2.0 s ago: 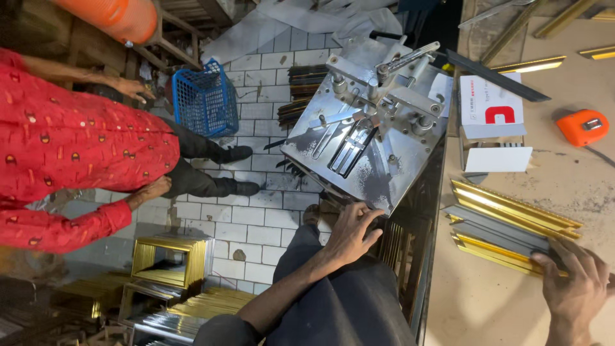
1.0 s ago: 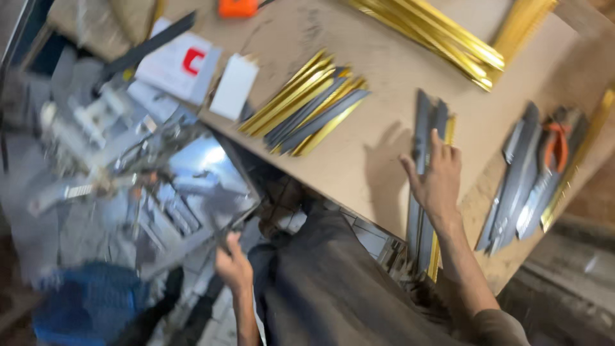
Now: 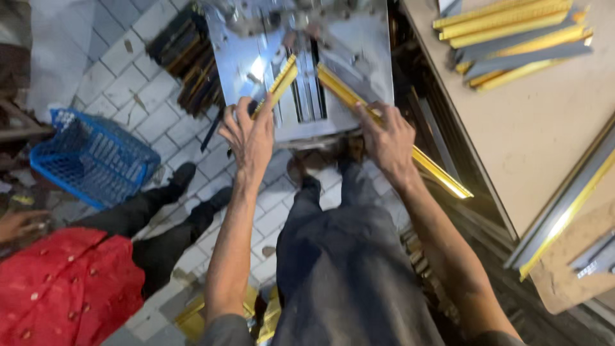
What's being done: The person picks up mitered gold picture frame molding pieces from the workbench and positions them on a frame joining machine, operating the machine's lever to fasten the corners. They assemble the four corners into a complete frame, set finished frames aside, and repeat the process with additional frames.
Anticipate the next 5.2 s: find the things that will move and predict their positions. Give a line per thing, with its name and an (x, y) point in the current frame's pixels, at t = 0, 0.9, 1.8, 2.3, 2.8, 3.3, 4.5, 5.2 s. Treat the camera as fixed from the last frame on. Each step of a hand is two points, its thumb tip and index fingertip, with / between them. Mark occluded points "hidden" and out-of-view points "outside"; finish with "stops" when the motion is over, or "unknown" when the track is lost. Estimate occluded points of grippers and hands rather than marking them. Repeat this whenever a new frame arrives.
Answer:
short gold molding piece: (276, 88) (277, 70) (285, 61) (284, 71) (283, 70) (396, 33) outside outside
long gold molding piece: (394, 132) (361, 74) (370, 101) (364, 79) (368, 109) (485, 121) (582, 79) (582, 79)
short gold molding piece: hidden hidden hidden hidden hidden hidden (495, 77) (411, 143)
left hand: (269, 114)/(267, 94) (286, 89)/(279, 68) (287, 78)/(281, 60) (285, 92)/(284, 72) (285, 91)/(278, 76) (298, 182)/(289, 173) (371, 179)/(364, 164) (391, 161)/(389, 146)
right hand: (365, 124)/(358, 106) (339, 78)/(339, 60) (341, 69)/(341, 55) (345, 83)/(341, 69) (347, 94)/(348, 67) (474, 165)/(489, 149) (516, 84)/(510, 79) unknown

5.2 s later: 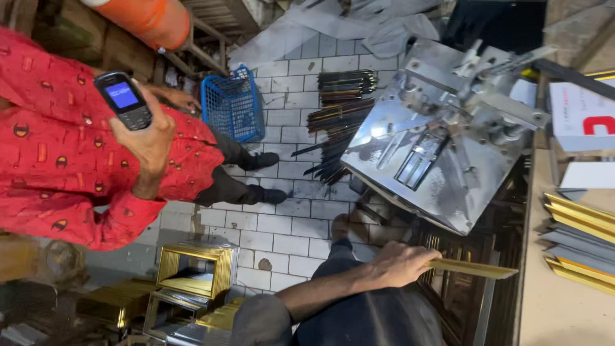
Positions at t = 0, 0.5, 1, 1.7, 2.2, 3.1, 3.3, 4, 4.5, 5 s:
short gold molding piece: outside outside outside outside outside outside outside outside (599, 262) (445, 180)
long gold molding piece: outside outside outside outside outside outside outside outside (430, 262) (390, 219)
short gold molding piece: (459, 267) (413, 246) (393, 152) (405, 140) (404, 142) (359, 171) (285, 205) (328, 220) (275, 196) (277, 200)
long gold molding piece: hidden outside (456, 259) (462, 210) (462, 213) (422, 218) (362, 226) (405, 252) (334, 250) (342, 154)
left hand: (431, 267)/(439, 254) (388, 247)/(399, 236) (379, 162)/(389, 148) (398, 152)/(406, 138) (398, 152)/(404, 140) (358, 183)/(362, 169) (369, 223)/(391, 216) (415, 248)/(425, 234) (351, 248)/(347, 232) (356, 163)/(369, 149)

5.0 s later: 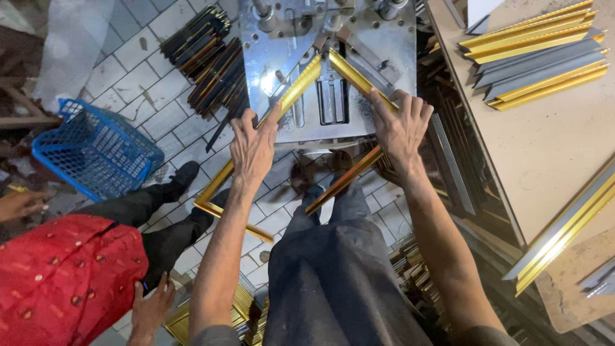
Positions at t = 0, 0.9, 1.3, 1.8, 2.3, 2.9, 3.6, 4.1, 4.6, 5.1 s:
short gold molding piece: (365, 84) (361, 73) (361, 71) (369, 68) (382, 94) (378, 118) (254, 230) (248, 214) (260, 208) (264, 206)
long gold molding piece: (354, 173) (338, 186) (331, 167) (332, 181) (322, 198) (330, 210) (272, 126) (260, 99) (269, 112) (270, 117)
short gold molding piece: (234, 221) (248, 217) (247, 216) (253, 212) (232, 196) (235, 203) (364, 86) (367, 70) (373, 66) (375, 67)
long gold molding piece: (258, 130) (269, 115) (271, 119) (276, 109) (283, 106) (278, 128) (345, 199) (345, 186) (352, 180) (353, 177)
left hand: (277, 128)/(279, 106) (308, 79)/(303, 61) (311, 90)/(308, 71) (312, 105)/(298, 78) (265, 232)/(264, 229) (344, 73)/(340, 68) (306, 99)/(299, 83) (316, 83)/(309, 67) (324, 71)/(304, 54) (325, 72)/(306, 54)
right hand: (373, 108)/(371, 89) (361, 79)/(362, 62) (367, 87)/(364, 69) (373, 77)/(371, 59) (362, 93)/(348, 73) (326, 200)/(326, 211) (374, 104)/(372, 82) (372, 87)/(369, 66) (381, 80)/(377, 64) (377, 79)/(378, 70)

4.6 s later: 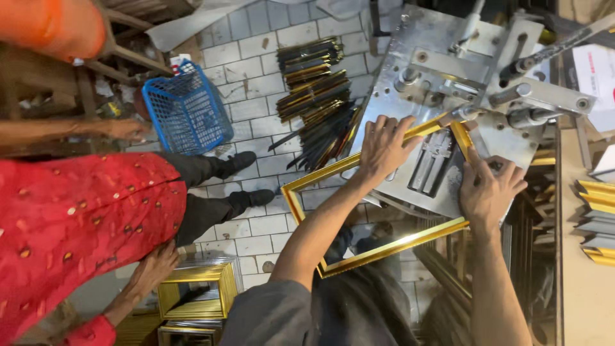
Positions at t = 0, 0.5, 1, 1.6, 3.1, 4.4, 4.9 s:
short gold molding piece: (302, 229) (304, 227) (303, 234) (285, 250) hidden hidden hidden
long gold molding piece: (365, 157) (364, 157) (358, 167) (357, 175) hidden hidden hidden
short gold molding piece: (469, 156) (470, 157) (469, 167) (453, 198) hidden hidden hidden
long gold molding piece: (399, 246) (400, 243) (398, 252) (374, 261) hidden hidden hidden
short gold molding piece: hidden hidden hidden hidden (474, 247) (385, 149) (399, 135)
long gold molding piece: hidden hidden hidden hidden outside (480, 239) (484, 203)
left hand: (421, 140)/(411, 118) (421, 141)/(412, 118) (417, 150)/(412, 128) (323, 190)/(304, 179) (444, 243)/(458, 224) (373, 161)/(381, 144) (398, 149)/(405, 131)
right hand: (469, 170)/(472, 155) (466, 167)/(470, 160) (467, 173)/(474, 167) (397, 251)/(403, 238) (505, 262)/(504, 247) (462, 233)/(464, 211) (454, 166)/(463, 151)

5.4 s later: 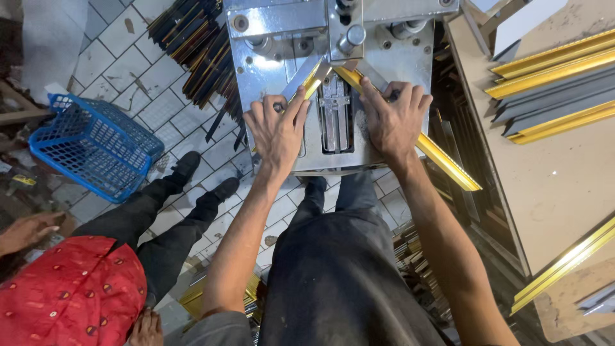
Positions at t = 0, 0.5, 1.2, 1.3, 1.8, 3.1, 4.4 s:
short gold molding piece: (299, 98) (305, 92) (304, 94) (309, 94) (307, 89) outside outside
long gold molding piece: (407, 129) (406, 149) (408, 152) (410, 151) (409, 164) (560, 279) (560, 279)
short gold molding piece: hidden hidden hidden hidden hidden (504, 60) (296, 84)
long gold molding piece: hidden hidden hidden hidden hidden (587, 236) (429, 182)
left hand: (307, 107)/(303, 90) (313, 94)/(306, 78) (311, 98)/(306, 83) (311, 104)/(307, 88) (312, 96)/(307, 81) (463, 112)/(472, 80) (292, 105)/(287, 95)
right hand: (365, 97)/(363, 80) (366, 89)/(371, 77) (362, 93)/(372, 83) (367, 96)/(372, 88) (366, 89)/(371, 76) (539, 209)/(568, 208) (393, 141)/(395, 121)

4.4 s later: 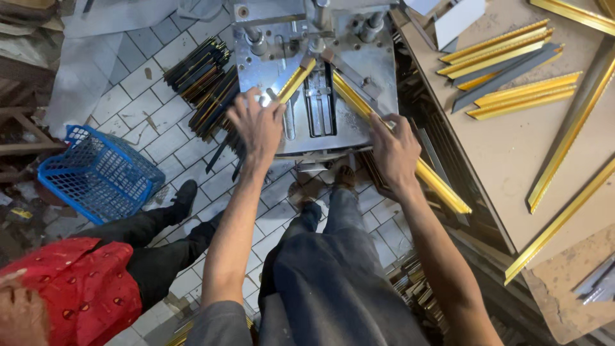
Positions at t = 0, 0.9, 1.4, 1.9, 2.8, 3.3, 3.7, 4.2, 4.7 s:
short gold molding piece: (287, 89) (300, 90) (305, 88) (307, 86) (298, 88) (296, 87) (298, 88) (305, 86) (305, 85)
long gold molding piece: (401, 142) (393, 121) (399, 120) (400, 120) (387, 118) (386, 117) (389, 117) (398, 118) (396, 119)
left hand: (284, 109)/(280, 100) (304, 106)/(298, 90) (308, 104)/(300, 88) (308, 103)/(302, 88) (299, 103)/(294, 89) (297, 103)/(292, 88) (300, 104)/(294, 90) (306, 101)/(299, 86) (306, 102)/(298, 87)
right hand: (373, 134)/(373, 115) (361, 100)/(357, 85) (365, 100)/(362, 87) (367, 100)/(363, 87) (352, 96)/(352, 80) (350, 96)/(351, 80) (355, 98)/(353, 83) (367, 102)/(364, 87) (364, 100)/(362, 87)

